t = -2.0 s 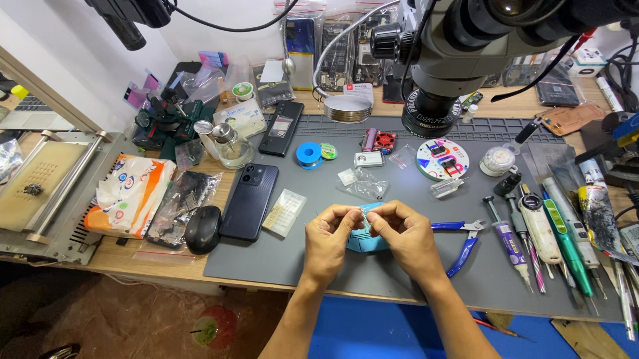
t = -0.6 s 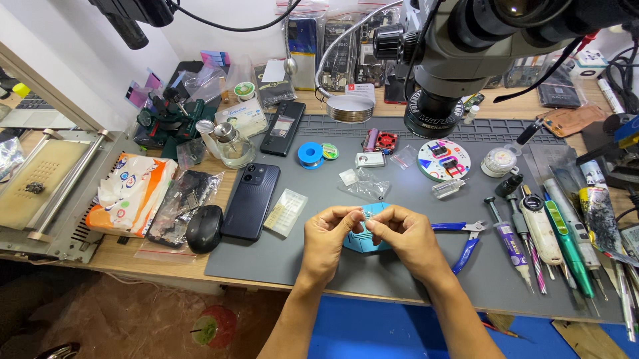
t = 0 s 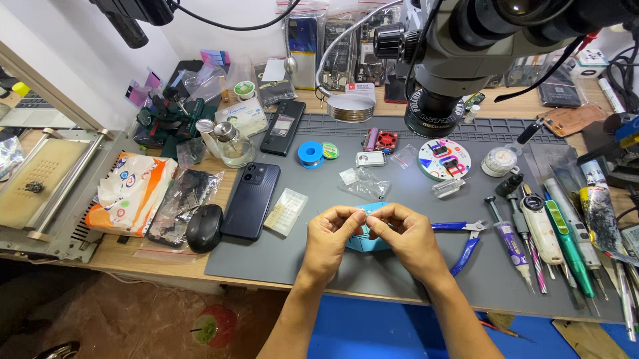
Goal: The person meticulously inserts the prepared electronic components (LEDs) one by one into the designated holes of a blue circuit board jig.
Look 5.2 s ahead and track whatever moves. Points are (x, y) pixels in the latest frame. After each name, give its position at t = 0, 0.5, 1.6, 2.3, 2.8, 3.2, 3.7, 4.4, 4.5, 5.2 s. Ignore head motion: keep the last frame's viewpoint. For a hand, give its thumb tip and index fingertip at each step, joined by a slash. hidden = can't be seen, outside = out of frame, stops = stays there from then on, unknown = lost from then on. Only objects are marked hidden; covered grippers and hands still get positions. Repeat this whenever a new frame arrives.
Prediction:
right hand: (368, 221)/(367, 217) (371, 220)/(370, 217) (374, 213)/(371, 218) (366, 216)/(365, 216) (370, 213)/(368, 214) (372, 217)/(372, 217) (370, 217)/(371, 217) (374, 220)/(370, 223) (384, 212)/(376, 213) (386, 209)/(383, 207)

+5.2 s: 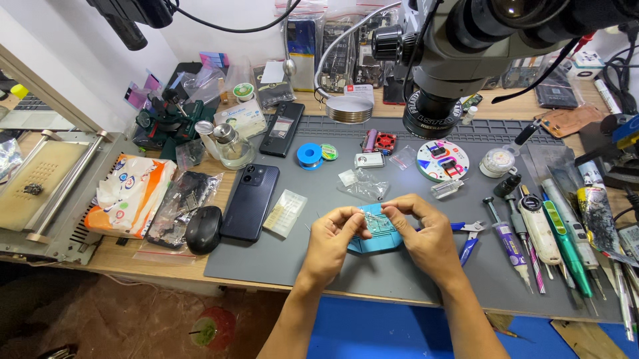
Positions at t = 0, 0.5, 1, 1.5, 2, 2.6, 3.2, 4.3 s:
small clear LED with wire legs: (364, 214) (362, 219) (367, 214) (372, 222) (373, 221) (376, 219) (387, 231) (380, 227)
left hand: (360, 216)/(365, 216) (355, 213)/(360, 213) (360, 214)/(366, 214) (368, 221)/(374, 220) (369, 221)/(373, 221) (369, 220)/(374, 220) (375, 233)/(376, 231) (378, 228)/(382, 229)
right hand: (385, 210)/(382, 208) (367, 224)/(367, 227) (379, 219)/(378, 203) (375, 226)/(372, 225) (376, 220)/(380, 225) (385, 222)/(385, 216) (393, 229)/(395, 238) (379, 231)/(378, 229)

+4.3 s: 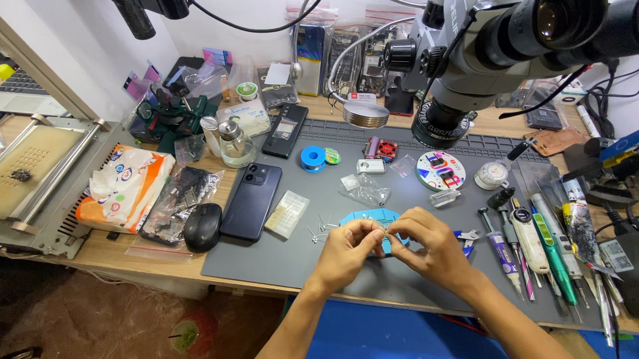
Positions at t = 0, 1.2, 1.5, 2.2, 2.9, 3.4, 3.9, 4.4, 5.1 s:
small clear LED with wire legs: (385, 232) (387, 236) (385, 233) (383, 228) (382, 230) (377, 225) (376, 225) (372, 219) (377, 222)
left hand: (382, 233)/(386, 235) (383, 235)/(385, 237) (380, 233)/(384, 237) (377, 226)/(381, 224) (377, 226)/(381, 225) (371, 222)/(375, 220) (371, 223)/(374, 224) (364, 216)/(367, 219) (373, 221)/(373, 218)
right hand: (384, 235)/(384, 234) (387, 238)/(396, 242) (390, 240)/(388, 237) (388, 228)/(383, 235) (383, 231)/(382, 237) (378, 226)/(380, 225) (386, 231)/(382, 229) (383, 217)/(381, 216) (383, 219)/(382, 220)

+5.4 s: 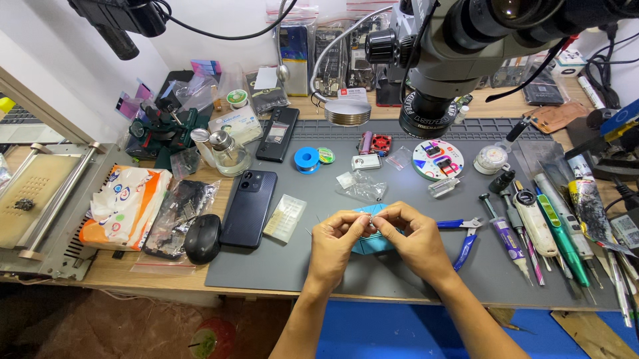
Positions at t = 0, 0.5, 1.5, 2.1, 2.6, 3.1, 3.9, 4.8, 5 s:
left hand: (368, 218)/(370, 216) (370, 220)/(371, 215) (368, 218)/(373, 219) (371, 219)/(372, 219) (372, 220)/(375, 217) (369, 220)/(373, 219) (370, 218)/(374, 212) (350, 210)/(360, 202) (296, 213)/(302, 202)
right hand: (373, 220)/(374, 219) (374, 221)/(374, 220) (379, 215)/(376, 224) (378, 218)/(376, 226) (373, 221)/(372, 219) (373, 225)/(374, 225) (380, 215)/(376, 220) (387, 213)/(382, 218) (387, 218)/(386, 221)

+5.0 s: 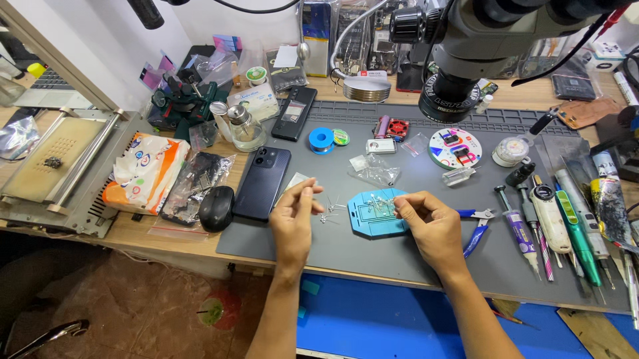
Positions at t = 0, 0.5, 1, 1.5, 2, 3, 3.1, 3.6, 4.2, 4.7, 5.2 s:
small clear LED with wire legs: (393, 201) (332, 204) hidden hidden hidden hidden hidden hidden hidden hidden hidden
left hand: (307, 190)/(315, 180) (302, 201)/(308, 191) (320, 203)/(324, 193) (381, 207)/(385, 188) (383, 210)/(383, 201) (376, 204)/(376, 201) (375, 204)/(375, 200) (369, 202)/(370, 195) (379, 208)/(378, 206) (374, 205)/(377, 205) (369, 203)/(372, 202)
right hand: (398, 201)/(397, 204) (338, 201)/(340, 204) (396, 198)/(395, 193) (392, 206)/(394, 207) (395, 202)/(395, 204) (398, 200)/(399, 204) (392, 204)/(393, 206) (398, 201)/(396, 197) (385, 204)/(382, 203) stops

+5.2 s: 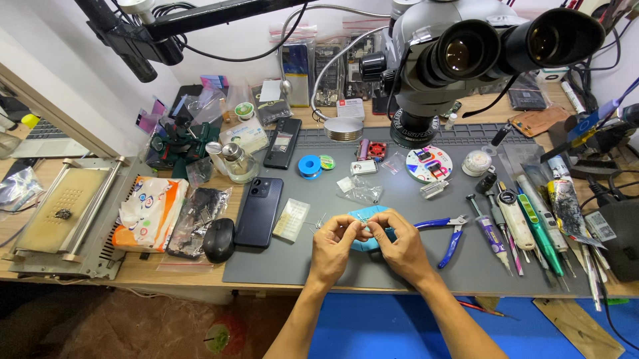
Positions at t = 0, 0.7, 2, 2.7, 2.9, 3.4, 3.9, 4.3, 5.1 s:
small clear LED with wire legs: (364, 225) (365, 222) (382, 215) (386, 220) (389, 219) (385, 221) (373, 224) (380, 219) (384, 213)
left hand: (357, 223)/(360, 222) (357, 225)/(361, 217) (375, 214)/(378, 211) (363, 218)/(365, 210) (363, 219)/(360, 210) (361, 220)/(364, 218) (370, 232)/(370, 226) (369, 230)/(374, 224) unknown
right hand: (369, 223)/(369, 227) (378, 218)/(373, 216) (391, 222)/(385, 218) (387, 222)/(386, 221) (390, 222)/(391, 219) (388, 222)/(391, 219) (378, 222)/(384, 217) (382, 218)/(389, 215) (383, 214)/(389, 212)

